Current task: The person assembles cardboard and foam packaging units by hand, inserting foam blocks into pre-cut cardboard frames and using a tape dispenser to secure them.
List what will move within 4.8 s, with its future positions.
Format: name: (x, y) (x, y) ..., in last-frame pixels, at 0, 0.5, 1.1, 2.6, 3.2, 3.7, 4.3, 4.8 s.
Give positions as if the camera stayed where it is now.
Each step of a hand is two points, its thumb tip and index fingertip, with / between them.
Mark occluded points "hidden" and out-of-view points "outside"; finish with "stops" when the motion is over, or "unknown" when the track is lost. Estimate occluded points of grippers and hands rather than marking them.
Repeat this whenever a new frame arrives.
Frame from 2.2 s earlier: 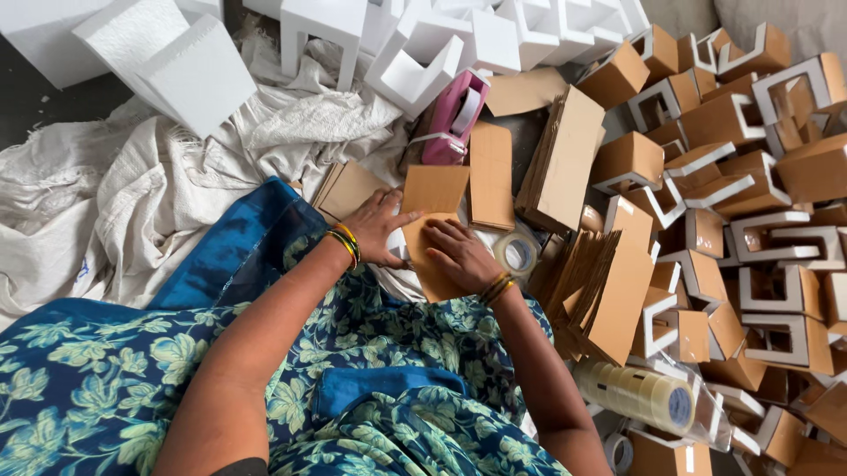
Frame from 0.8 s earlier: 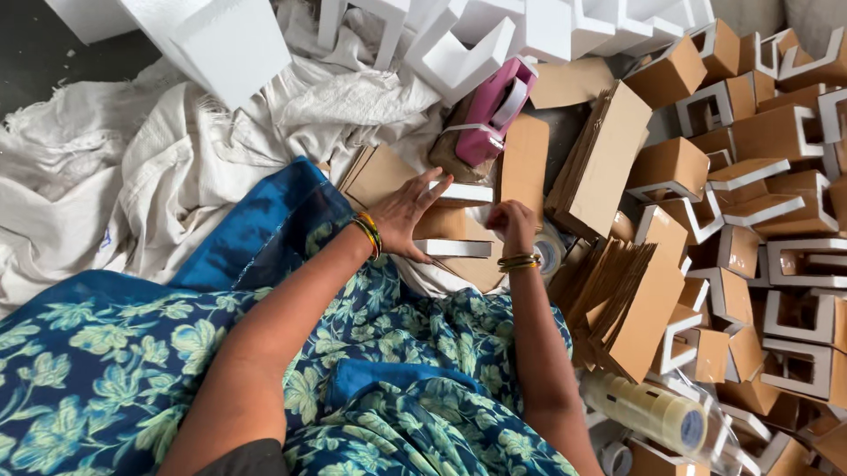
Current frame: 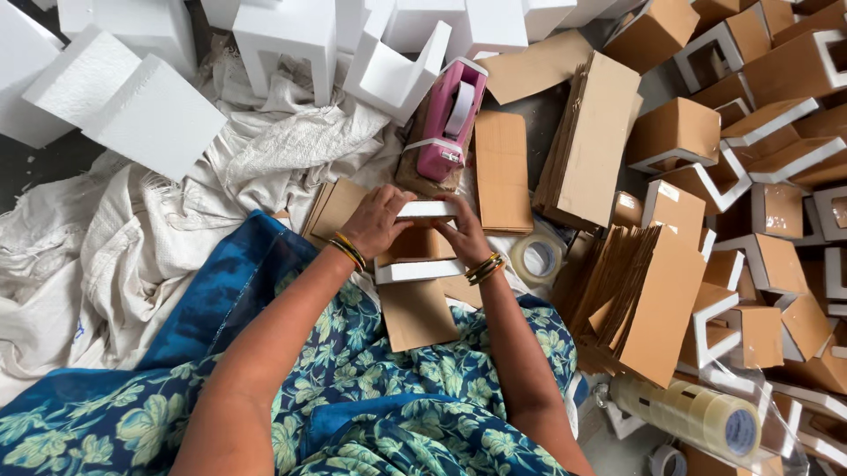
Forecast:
white U-shaped foam block: (421, 242) (415, 218) (417, 227) (410, 232) (414, 236) (416, 232) (433, 235) (438, 232)
brown cardboard liner strip: (416, 245) (410, 220) (414, 227) (411, 235) (415, 239) (405, 236) (428, 236) (434, 232)
long brown cardboard wrap strip: (417, 307) (398, 284) (398, 294) (394, 293) (394, 298) (395, 297) (408, 302) (406, 296)
left hand: (408, 223)/(413, 193) (410, 198)/(414, 182) (411, 201)/(419, 186) (435, 216)/(417, 193) (430, 217)/(421, 196) (401, 220)/(405, 197) (442, 191)/(425, 167) (447, 172)/(442, 171)
right hand: (430, 225)/(435, 192) (439, 203)/(442, 178) (462, 207)/(461, 208) (461, 178)/(450, 180) (443, 193)/(438, 192) (434, 222)/(432, 202) (449, 217)/(453, 196) (451, 218)/(458, 199)

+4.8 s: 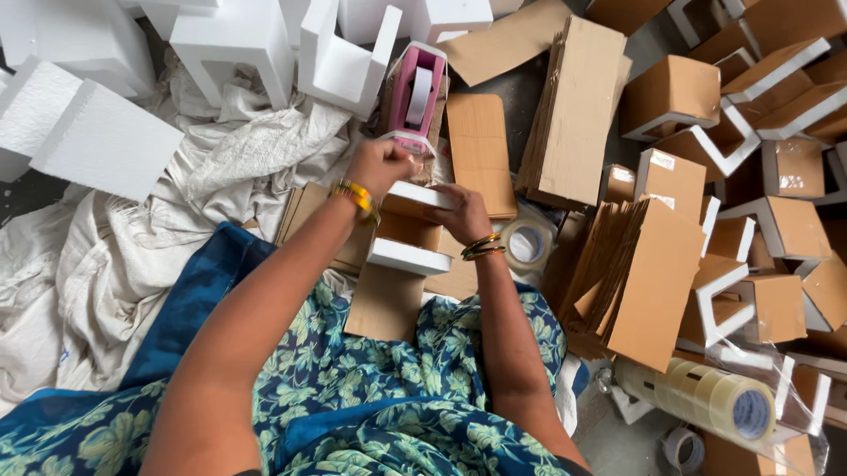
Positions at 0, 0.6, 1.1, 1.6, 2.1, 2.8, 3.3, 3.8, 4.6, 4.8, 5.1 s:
white U-shaped foam block: (413, 229) (410, 229) (413, 233) (413, 233) (417, 242) (373, 262) (406, 230) (387, 259) (392, 229) (400, 227) (406, 227)
brown cardboard liner strip: (409, 230) (411, 231) (410, 236) (408, 233) (412, 244) (400, 262) (412, 244) (384, 265) (388, 231) (394, 229) (401, 227)
long brown cardboard wrap strip: (385, 297) (381, 299) (386, 302) (384, 300) (392, 308) (311, 227) (376, 197) (377, 307) (379, 269) (385, 267) (391, 263)
left hand: (414, 167)/(410, 166) (398, 220)/(376, 183) (396, 215)/(375, 174) (417, 168)/(408, 169) (409, 200)/(396, 182) (394, 220)/(395, 216) (415, 260)/(383, 181) (399, 245)/(398, 213) (403, 188)/(397, 161) (421, 116)/(400, 137) (413, 149)/(408, 150)
right hand: (425, 213)/(431, 193) (428, 216)/(432, 190) (431, 215)/(429, 190) (430, 215)/(430, 190) (432, 225)/(425, 199) (423, 263)/(427, 199) (433, 223)/(429, 205) (412, 236)/(409, 210) (415, 211)/(415, 186) (419, 212)/(424, 189) (425, 210)/(429, 188)

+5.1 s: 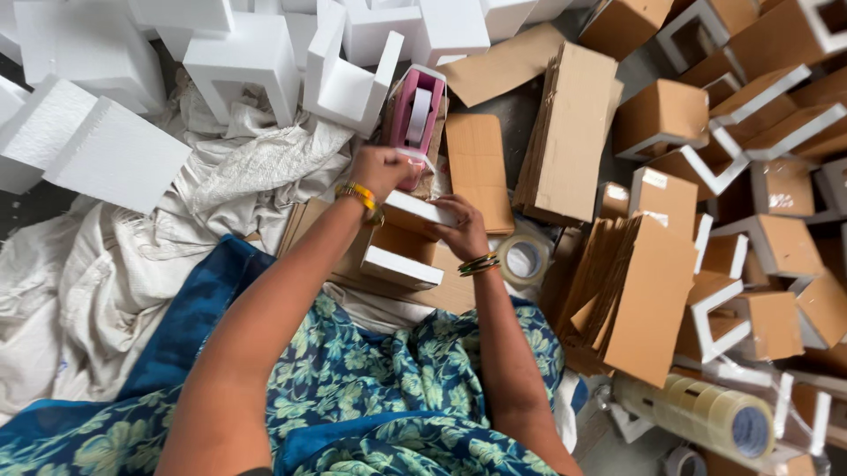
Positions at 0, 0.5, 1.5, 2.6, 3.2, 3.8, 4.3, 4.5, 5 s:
white U-shaped foam block: (408, 241) (411, 236) (412, 242) (383, 242) (393, 233) (389, 239) (388, 241) (392, 241) (395, 239)
brown cardboard liner strip: (404, 241) (411, 233) (407, 242) (379, 243) (395, 238) (388, 241) (390, 243) stops
long brown cardboard wrap strip: (393, 276) (395, 272) (400, 279) (372, 275) (385, 269) (375, 273) (381, 274) stops
left hand: (416, 165)/(411, 166) (401, 220)/(373, 175) (419, 176)/(411, 182) (393, 203)/(386, 165) (399, 201)/(403, 198) (399, 224)/(398, 197) (404, 222)/(398, 206) (406, 222)/(398, 206) (400, 226)/(409, 189)
right hand: (427, 225)/(431, 203) (431, 222)/(436, 200) (434, 227)/(437, 203) (405, 224)/(403, 200) (434, 145)/(432, 147) (418, 225)/(419, 228) (441, 187)/(429, 187) (424, 177)/(425, 179) (422, 201)/(415, 195)

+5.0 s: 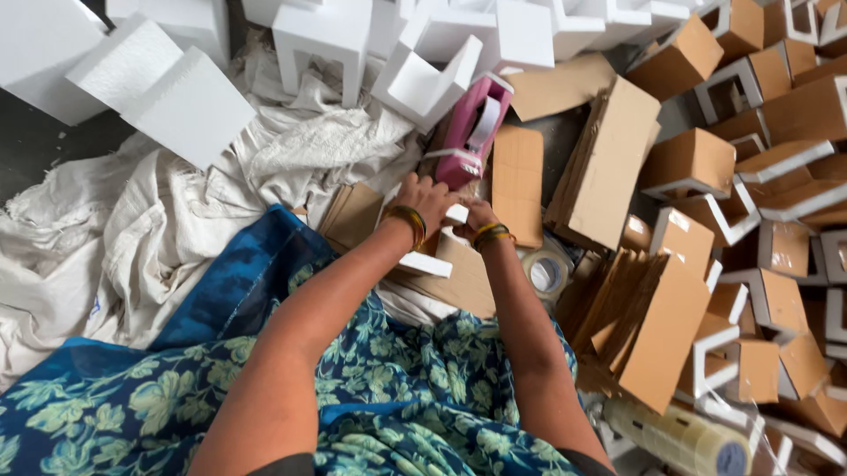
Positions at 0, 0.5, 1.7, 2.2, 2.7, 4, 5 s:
white U-shaped foam block: (429, 239) (443, 228) (449, 230) (450, 234) (458, 235) (449, 235) (449, 235)
brown cardboard liner strip: (429, 243) (446, 233) (447, 241) (447, 241) (450, 238) stops
long brown cardboard wrap strip: (414, 272) (419, 239) (428, 244) (426, 245) (430, 247) (410, 232) (410, 232)
nearly empty white tape roll: (484, 123) (484, 123) (484, 123) (484, 123) (484, 123) (484, 123) (493, 106)
black plastic tape dispenser hub: hidden hidden hidden hidden hidden (488, 135) (497, 110)
left hand: (443, 228)/(458, 194) (437, 217)/(418, 198) (454, 202)/(453, 189) (448, 186)/(452, 187) (444, 202)/(452, 186) (357, 201)/(364, 223) (361, 202)/(366, 220)
right hand: (456, 207)/(449, 200) (467, 225)/(468, 209) (469, 207)/(465, 205) (472, 211)/(469, 204) (483, 241)/(487, 215) (532, 84)/(532, 87) (503, 94)/(517, 85)

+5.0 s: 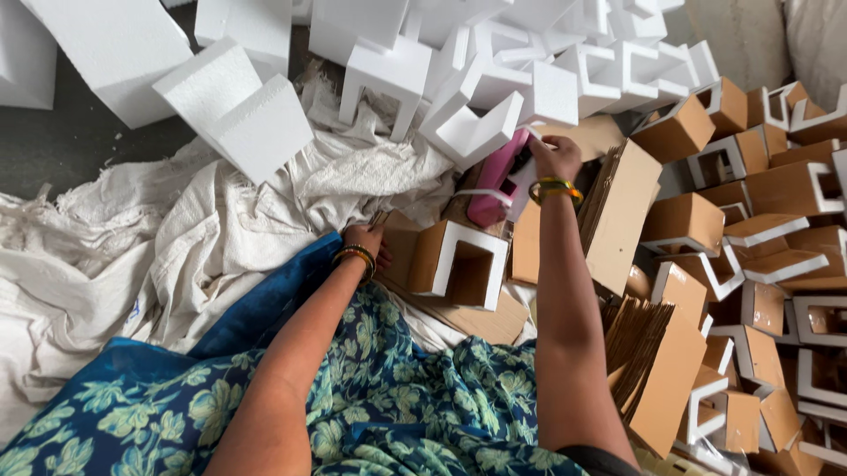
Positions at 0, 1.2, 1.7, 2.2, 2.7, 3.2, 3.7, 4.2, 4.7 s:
nearly empty white tape roll: (532, 153) (528, 442) outside outside (554, 470) outside outside outside outside
black plastic tape dispenser hub: (525, 157) (518, 425) (526, 446) (535, 467) (536, 439) outside outside outside outside
left hand: (383, 222)/(386, 241) (530, 379)/(543, 418) (540, 436)/(548, 430) (552, 430)/(563, 431) (564, 439)/(561, 420) outside/(608, 440) outside outside outside
right hand: (534, 144)/(546, 138) (542, 445)/(556, 421) (564, 467)/(572, 450) (562, 461)/(576, 449) outside/(621, 448) outside/(565, 443) outside/(534, 457) outside/(536, 449) outside/(523, 453)

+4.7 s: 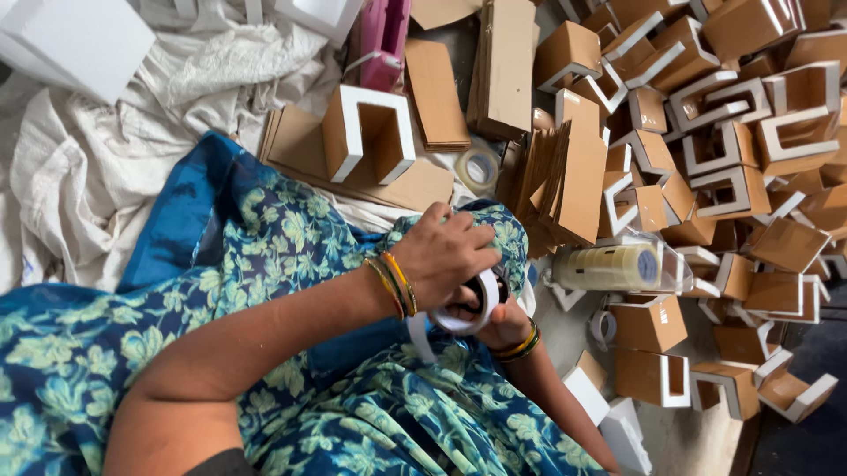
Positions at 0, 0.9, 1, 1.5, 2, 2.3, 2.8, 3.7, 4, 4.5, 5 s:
nearly empty white tape roll: (463, 301) hidden hidden hidden hidden (544, 320) stops
black plastic tape dispenser hub: (487, 290) (532, 210) (495, 168) (472, 171) (497, 167) (466, 199) (491, 224) (458, 211) (449, 207) (414, 176) (421, 163)
full roll of clear tape: (478, 169) (478, 169) (478, 169) (471, 172) (481, 162) (458, 176) (491, 211) (535, 277) (451, 202) (408, 169) (416, 160)
left hand: (469, 305)/(490, 258) (428, 202)/(439, 160) (424, 203)/(432, 160) (389, 174)/(392, 143) (409, 186)/(400, 119) (471, 255)/(471, 152) (467, 230)/(467, 146) (494, 269)/(510, 197) (403, 151)/(467, 152) (382, 141)/(422, 120) (411, 166)/(412, 151)
right hand: (498, 314)/(453, 264) (516, 215)/(543, 194) (480, 175)/(508, 151) (451, 171)/(484, 151) (488, 160)/(498, 152) (495, 195)/(463, 160) (491, 225)/(500, 192) (554, 246)/(527, 162) (557, 181)/(525, 133) (439, 195)/(435, 171) (451, 183)/(444, 164)

